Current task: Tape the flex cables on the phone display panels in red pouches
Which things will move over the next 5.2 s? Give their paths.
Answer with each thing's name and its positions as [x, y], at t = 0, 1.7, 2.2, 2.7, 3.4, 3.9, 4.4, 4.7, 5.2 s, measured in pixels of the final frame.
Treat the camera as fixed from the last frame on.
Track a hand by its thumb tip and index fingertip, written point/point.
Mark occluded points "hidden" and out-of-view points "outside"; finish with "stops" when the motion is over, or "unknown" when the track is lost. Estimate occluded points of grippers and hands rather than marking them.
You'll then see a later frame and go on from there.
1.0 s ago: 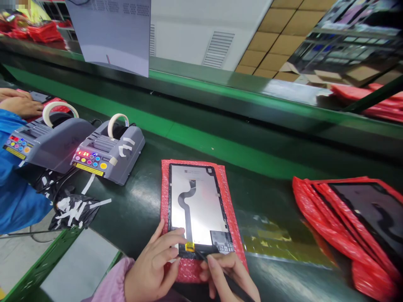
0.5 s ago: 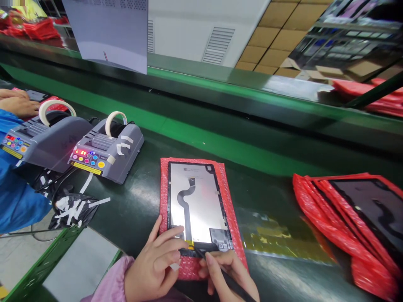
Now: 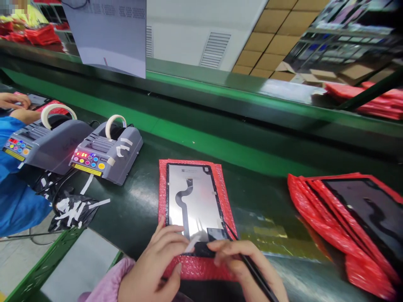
black tweezers: [252, 268] [352, 267] outside outside [378, 278] [305, 241] [233, 230] [346, 257] [316, 253]
display panel with flex cable: [370, 211] [370, 211] [370, 211] [378, 246] [268, 211] [229, 187] [191, 206] [191, 207] [194, 206]
red bubble-wrap pouch: [364, 218] [364, 218] outside outside [316, 299] [197, 237] [192, 226] [197, 221] [197, 221]
white tape strip: [87, 184] [89, 179] [313, 233] [347, 229] [227, 203] [146, 187] [140, 195] [143, 198] [152, 200]
left hand: [175, 265]/[194, 249] [89, 184]/[90, 193] [350, 280]/[296, 239] outside/[350, 237] [278, 246]/[219, 200] [177, 212]/[151, 189] [161, 214]/[145, 200] [159, 216]/[148, 203] [163, 219]/[153, 205]
right hand: [215, 260]/[216, 256] [325, 243]/[339, 249] outside outside [336, 249]/[331, 246] [270, 214]/[275, 218] [219, 221]/[228, 225] [308, 229]/[281, 223] [290, 233]/[290, 240]

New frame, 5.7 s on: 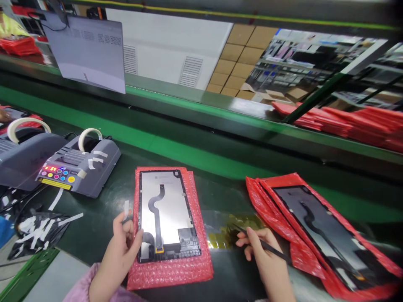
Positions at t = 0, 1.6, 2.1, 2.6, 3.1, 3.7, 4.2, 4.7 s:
black tweezers: [268, 247] hidden hidden [212, 256] [173, 206] [164, 193] [270, 222] outside
white tape strip: [126, 209] [150, 233] [150, 230] [154, 250] [149, 217] [149, 208] stops
left hand: [139, 229]/[129, 214] [144, 253]/[151, 234] [142, 259]/[156, 246] [137, 261]/[158, 251] [135, 238]/[149, 225] [145, 228]/[152, 218] [124, 224]/[130, 213] outside

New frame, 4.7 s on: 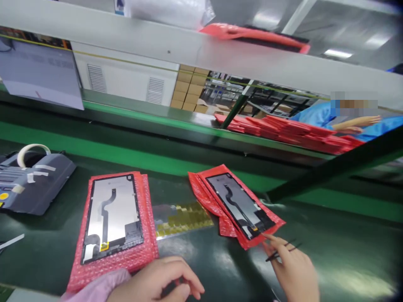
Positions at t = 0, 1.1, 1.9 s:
black tweezers: [280, 251] hidden [201, 218]
display panel with flex cable: [239, 204] [170, 207] [120, 213]
red bubble-wrap pouch: [241, 207] [170, 215] [122, 221]
left hand: [184, 287]/[199, 295] [150, 228]/[148, 209] [90, 226]/[89, 215]

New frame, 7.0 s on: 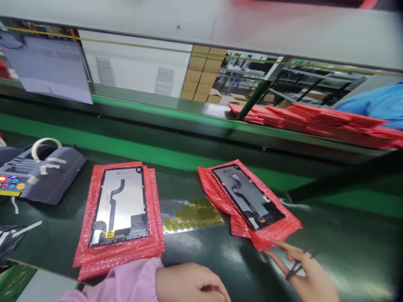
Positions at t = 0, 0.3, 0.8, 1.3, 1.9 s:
black tweezers: [295, 269] [295, 254] [289, 248] [295, 238] [215, 215]
display panel with flex cable: [247, 195] [247, 195] [246, 195] [173, 217] [120, 206]
red bubble-wrap pouch: [253, 206] [251, 205] [248, 203] [174, 227] [123, 221]
left hand: [219, 301]/outside [238, 258]/[248, 264] [245, 214]/[249, 235] [149, 225]/[141, 206] [95, 217]/[90, 211]
right hand: [268, 255]/[283, 261] [271, 240]/[285, 254] [267, 235]/[275, 249] [319, 241]/[282, 231] [200, 204]/[202, 208]

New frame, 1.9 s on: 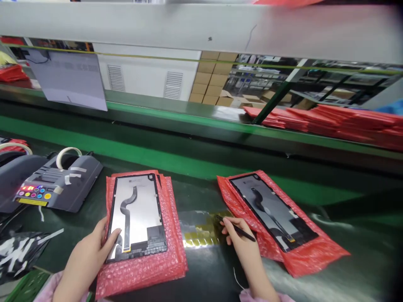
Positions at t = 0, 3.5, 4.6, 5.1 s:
black tweezers: [241, 232] [147, 213] [164, 187] [234, 225]
white tape strip: [42, 214] [157, 225] [145, 218] [125, 210]
left hand: [116, 228]/[109, 220] outside/[137, 297] [112, 241]/[119, 235] unknown
right hand: [224, 219]/[224, 221] [123, 219]/[145, 219] [149, 183]/[162, 187] unknown

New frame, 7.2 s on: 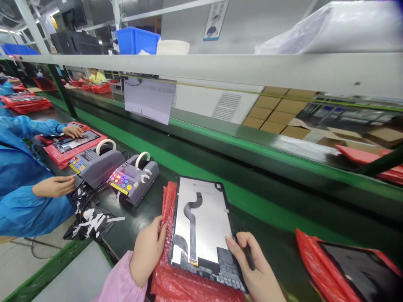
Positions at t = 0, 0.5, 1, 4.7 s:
black tweezers: [249, 256] [299, 292] outside [252, 284]
display panel with flex cable: [203, 231] [192, 233] stops
white tape strip: [118, 196] [118, 197] [120, 195] [211, 266]
left hand: [164, 226]/[167, 223] [117, 196]/[118, 202] [122, 199]/[120, 206] outside/[207, 300]

